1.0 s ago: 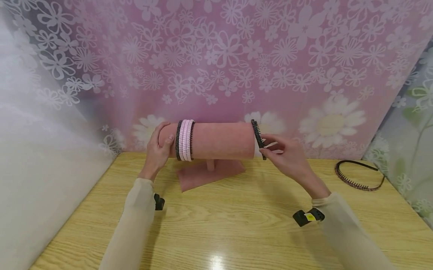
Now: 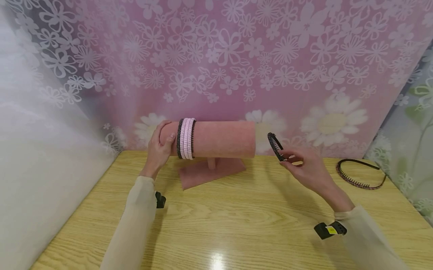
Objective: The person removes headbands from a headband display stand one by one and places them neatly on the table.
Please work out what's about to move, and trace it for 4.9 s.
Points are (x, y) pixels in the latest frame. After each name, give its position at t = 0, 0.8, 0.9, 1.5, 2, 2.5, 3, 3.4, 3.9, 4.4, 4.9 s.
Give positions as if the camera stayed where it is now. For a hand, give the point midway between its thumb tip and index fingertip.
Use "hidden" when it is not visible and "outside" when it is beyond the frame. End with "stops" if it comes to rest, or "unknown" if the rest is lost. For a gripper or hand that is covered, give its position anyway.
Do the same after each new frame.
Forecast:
black toothed headband: (277, 148) (291, 162) (293, 164) (304, 168) (313, 171) (316, 172) stops
right hand: (284, 158) (296, 175) (298, 176) (306, 179) (312, 183) (315, 185) (312, 182) (300, 170) (270, 149) (238, 136) (221, 133)

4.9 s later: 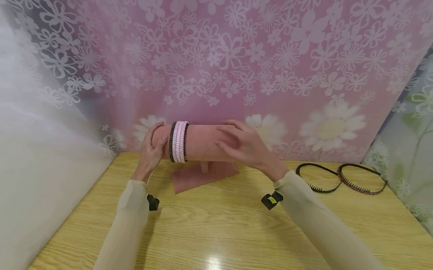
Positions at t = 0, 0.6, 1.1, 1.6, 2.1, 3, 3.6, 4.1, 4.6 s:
pale pink toothed headband: (183, 142) (183, 142) (183, 142) (184, 142) (185, 143) (191, 145) (197, 145) (201, 145) (205, 145)
right hand: (221, 137) (201, 133) (193, 132) (188, 135) (188, 136) (193, 135) (199, 135) (203, 135) (207, 135)

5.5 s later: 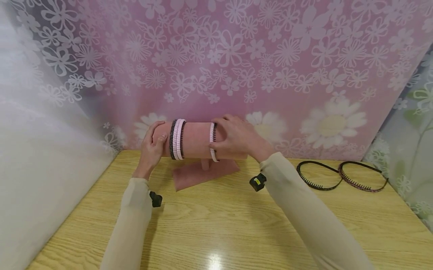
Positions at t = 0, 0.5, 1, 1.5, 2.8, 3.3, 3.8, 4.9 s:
pale pink toothed headband: (212, 141) (216, 141) (221, 141) (224, 141) (236, 141) (241, 141) (242, 140) (243, 137)
right hand: (216, 134) (219, 134) (224, 134) (227, 135) (238, 135) (241, 135) (244, 135) (250, 146)

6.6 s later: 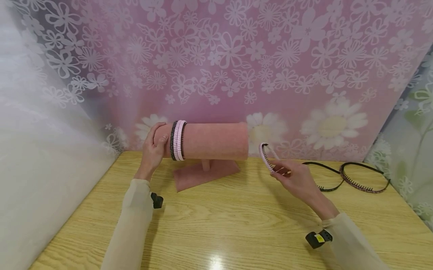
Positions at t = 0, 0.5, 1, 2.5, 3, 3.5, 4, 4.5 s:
pale pink toothed headband: (269, 158) (272, 168) (274, 172) stops
right hand: (274, 168) (274, 178) (272, 184) (270, 182) (274, 171) (268, 157) (260, 146) (246, 140)

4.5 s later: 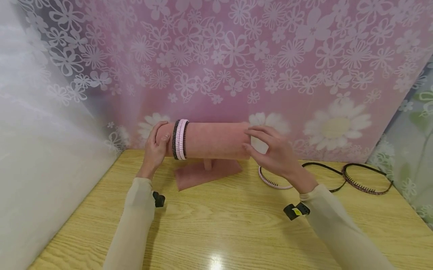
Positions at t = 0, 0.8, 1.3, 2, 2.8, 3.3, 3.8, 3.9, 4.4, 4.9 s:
right hand: (249, 140) (228, 138) (209, 137) (190, 138) (188, 141) (191, 136) stops

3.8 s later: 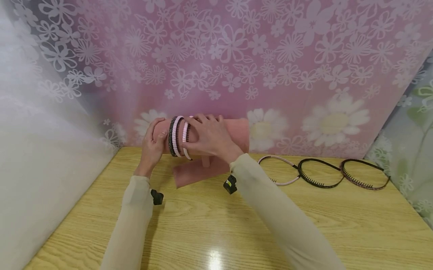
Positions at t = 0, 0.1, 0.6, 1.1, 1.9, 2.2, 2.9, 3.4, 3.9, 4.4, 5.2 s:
pale pink toothed headband: (185, 137) (185, 137) (184, 137) (186, 137) (195, 137) (197, 137) (199, 137) (203, 137) (206, 137) (210, 138) (217, 138)
right hand: (188, 130) (189, 131) (189, 133) (190, 132) (198, 133) (201, 133) (203, 134) (206, 134) (210, 134) (213, 135) (221, 135)

